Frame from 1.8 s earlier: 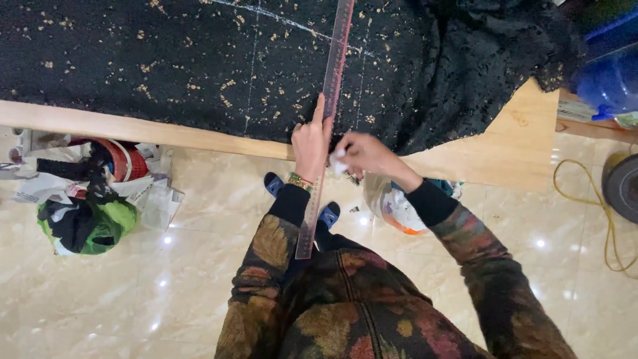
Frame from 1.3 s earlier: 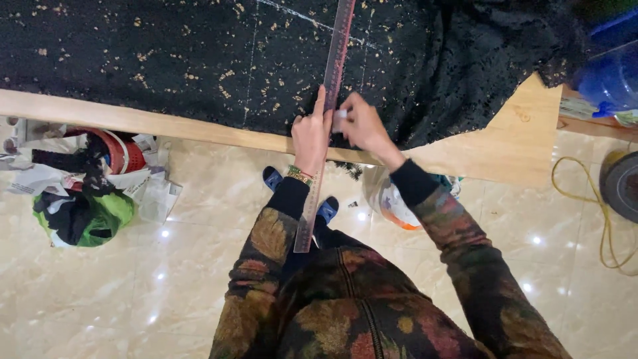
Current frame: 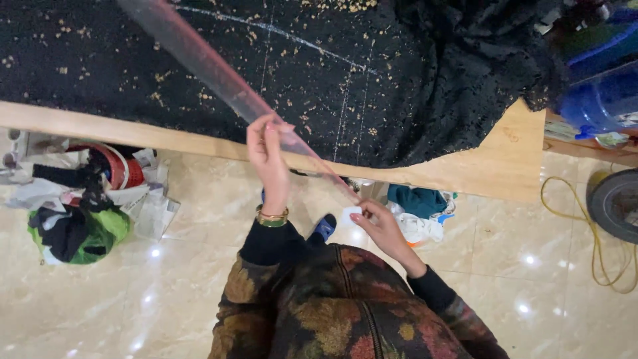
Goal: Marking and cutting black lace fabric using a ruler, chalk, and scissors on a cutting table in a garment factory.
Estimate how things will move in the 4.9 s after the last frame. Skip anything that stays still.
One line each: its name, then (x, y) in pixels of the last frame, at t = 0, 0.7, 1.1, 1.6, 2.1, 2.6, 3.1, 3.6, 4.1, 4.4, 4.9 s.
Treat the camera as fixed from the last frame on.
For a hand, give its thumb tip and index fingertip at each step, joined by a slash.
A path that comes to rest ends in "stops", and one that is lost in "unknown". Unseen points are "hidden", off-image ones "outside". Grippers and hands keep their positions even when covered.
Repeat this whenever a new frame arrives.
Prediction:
clear ruler with red edge: (242, 100) (326, 153) (326, 167) (325, 161) (326, 158) (327, 158) (326, 164) (326, 164) (326, 163) (327, 159) (316, 138)
white tailor's chalk: (352, 215) (321, 181) (321, 190) (318, 185) (318, 180) (319, 182) (351, 158) (348, 107) (344, 103) (367, 130) (305, 195)
left hand: (270, 125)/(273, 116) (305, 114)/(305, 94) (334, 110)/(338, 78) (334, 109)/(340, 76) (334, 107)/(340, 75) (335, 107)/(340, 75) (335, 114)/(338, 89) (334, 146)/(332, 119) (332, 145)/(333, 119) (333, 144)/(333, 119) (318, 163)/(323, 142)
right hand: (351, 215)/(354, 216) (322, 180)/(322, 185) (318, 185)/(318, 194) (316, 182)/(316, 189) (315, 178)/(316, 184) (317, 179)/(319, 187) (349, 154)/(352, 160) (349, 105)/(353, 106) (352, 98)/(353, 108) (365, 135)/(368, 138) (301, 189)/(305, 195)

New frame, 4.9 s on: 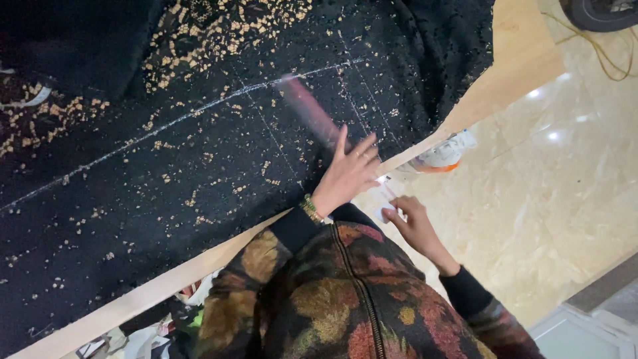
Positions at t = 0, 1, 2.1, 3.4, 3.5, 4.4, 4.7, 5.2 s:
clear ruler with red edge: (361, 162) (251, 180) (263, 175) (263, 181) (256, 168) (197, 61) stops
white tailor's chalk: (386, 213) (363, 110) (391, 93) (308, 173) (303, 158) (235, 17) outside hidden
left hand: (381, 182)/(372, 161) (306, 175)/(292, 156) (349, 183)/(329, 144) (304, 167)/(289, 152) (291, 167)/(270, 150) (275, 199)/(254, 196) stops
right hand: (380, 211)/(384, 213) (369, 106)/(374, 109) (398, 85)/(405, 91) (324, 162)/(327, 158) (320, 146)/(326, 145) (253, 17)/(260, 15) outside outside

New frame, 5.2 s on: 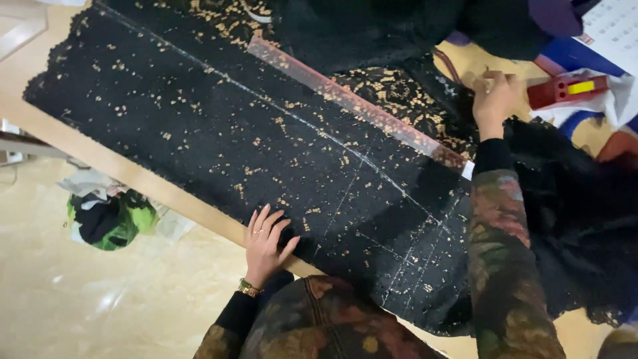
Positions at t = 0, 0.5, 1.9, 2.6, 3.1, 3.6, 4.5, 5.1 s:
right hand: (473, 75)/(483, 77) (452, 87)/(459, 69) (452, 85)/(461, 70) (455, 94)/(471, 85) (453, 95)/(468, 92) (456, 91)/(466, 84) (444, 77)/(460, 68) (467, 83)/(479, 72)

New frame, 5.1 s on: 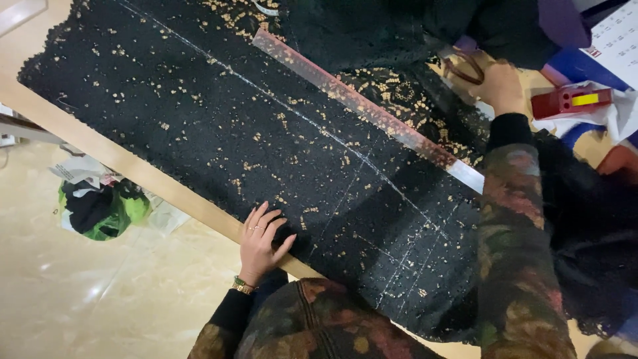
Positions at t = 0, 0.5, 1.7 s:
large tailor's scissors: (463, 68) (516, 78) outside
left hand: (295, 234)/(285, 221) (294, 234)/(285, 223) (333, 315)/(341, 302)
right hand: (473, 89)/(485, 79) (546, 98)/(561, 93) outside

